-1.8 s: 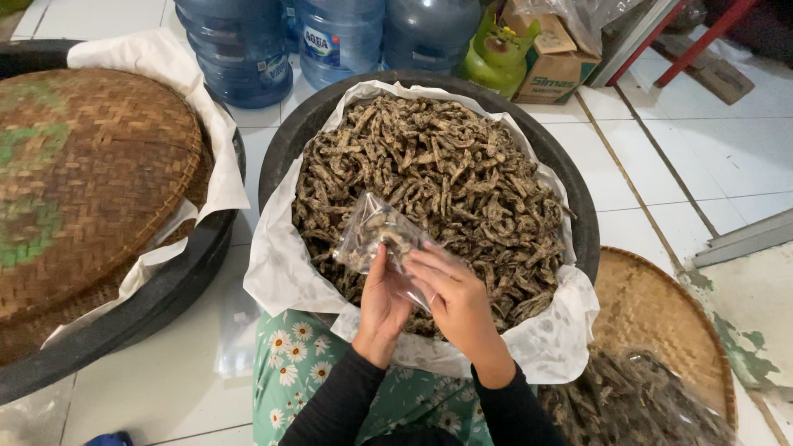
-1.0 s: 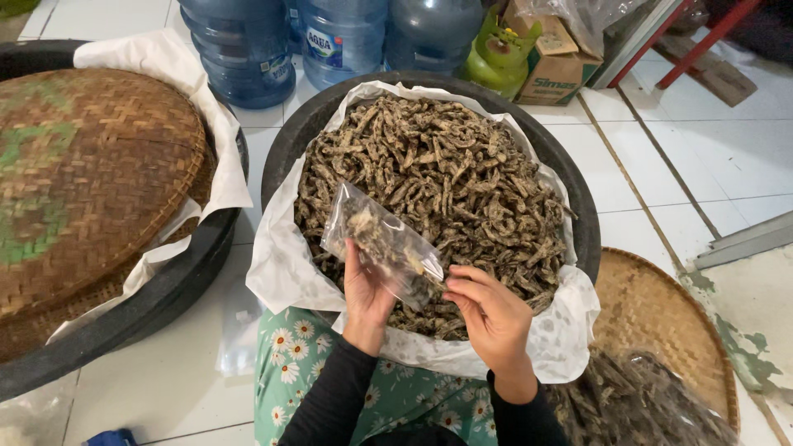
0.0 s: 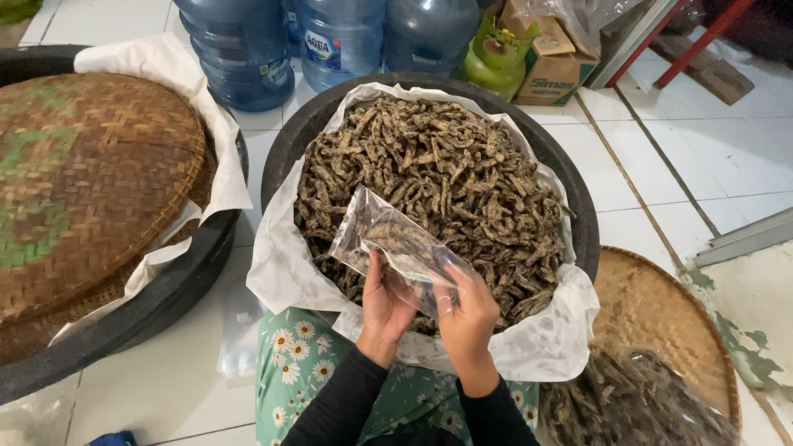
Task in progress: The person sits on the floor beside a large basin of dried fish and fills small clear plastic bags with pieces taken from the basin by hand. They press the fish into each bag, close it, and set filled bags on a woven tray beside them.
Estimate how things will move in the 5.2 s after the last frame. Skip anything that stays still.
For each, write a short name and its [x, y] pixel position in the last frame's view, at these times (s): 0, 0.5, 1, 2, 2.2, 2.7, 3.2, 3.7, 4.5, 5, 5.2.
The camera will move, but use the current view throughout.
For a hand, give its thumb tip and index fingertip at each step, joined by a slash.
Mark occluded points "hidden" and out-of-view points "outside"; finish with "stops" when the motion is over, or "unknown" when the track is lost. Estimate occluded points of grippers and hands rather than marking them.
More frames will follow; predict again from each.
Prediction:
dried fish pieces: hidden hidden hidden [492, 203] [494, 205] [441, 247] hidden hidden hidden hidden hidden
left hand: [371, 253]/[391, 242] [360, 252]/[386, 238] [351, 241]/[380, 231] [366, 238]/[390, 228] [365, 240]/[388, 229] [368, 244]/[395, 233] [380, 243]/[406, 234] [367, 244]/[395, 230] [368, 244]/[393, 230] [381, 245]/[405, 235] [377, 247]/[402, 238]
right hand: [437, 278]/[447, 268] [407, 298]/[397, 266] [430, 292]/[412, 272] [477, 207]/[494, 194] [482, 207]/[491, 194] [444, 259]/[441, 231] [451, 247]/[449, 240] [460, 249]/[465, 245] [453, 274]/[449, 264] [456, 263]/[453, 250] [439, 279]/[430, 267]

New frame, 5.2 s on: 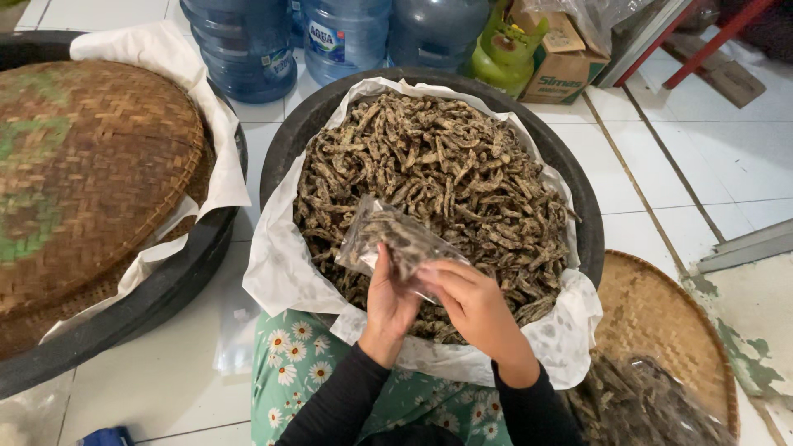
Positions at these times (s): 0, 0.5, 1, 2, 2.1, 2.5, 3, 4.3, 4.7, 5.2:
clear plastic bag of dried fish: [396, 248] [387, 243] [393, 248] [488, 249] [536, 264] [689, 391] [576, 388] hidden hidden hidden
empty clear plastic bag: hidden hidden hidden hidden hidden hidden hidden [227, 309] [394, 289] [430, 279]
left hand: [377, 247]/[403, 238] [355, 240]/[380, 229] [362, 245]/[388, 233] [486, 255]/[509, 260] [534, 281]/[553, 282] [561, 328]/[552, 298] [176, 295]/[156, 289] [231, 318]/[209, 296] [380, 301]/[372, 296] [456, 353]/[426, 310]
right hand: [441, 283]/[432, 270] [466, 220]/[469, 209] [459, 217]/[460, 190] [512, 315]/[533, 273] [545, 338]/[577, 292] [657, 418]/[712, 395] [556, 373]/[580, 382] [567, 345]/[584, 333] [524, 341]/[535, 323] [484, 333]/[477, 307]

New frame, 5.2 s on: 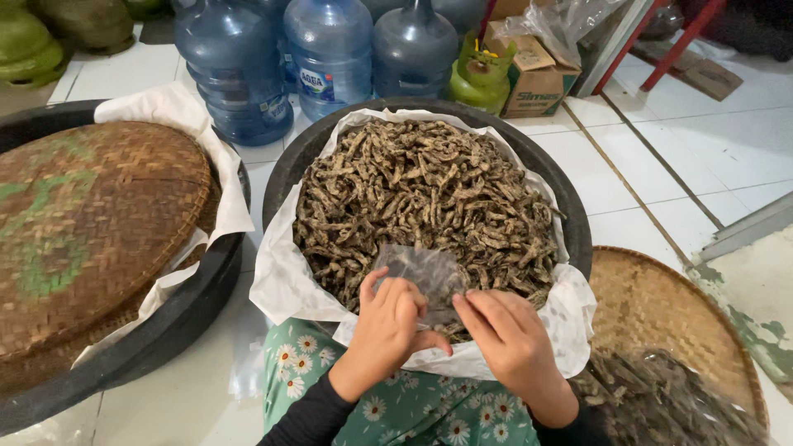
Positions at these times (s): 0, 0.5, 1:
empty clear plastic bag: [419, 280] [383, 280] [388, 293]
left hand: [452, 350]/[418, 309] [445, 410]/[426, 358] [414, 370]/[399, 299]
right hand: [474, 326]/[463, 300] [408, 372]/[395, 329] [400, 339]/[395, 305]

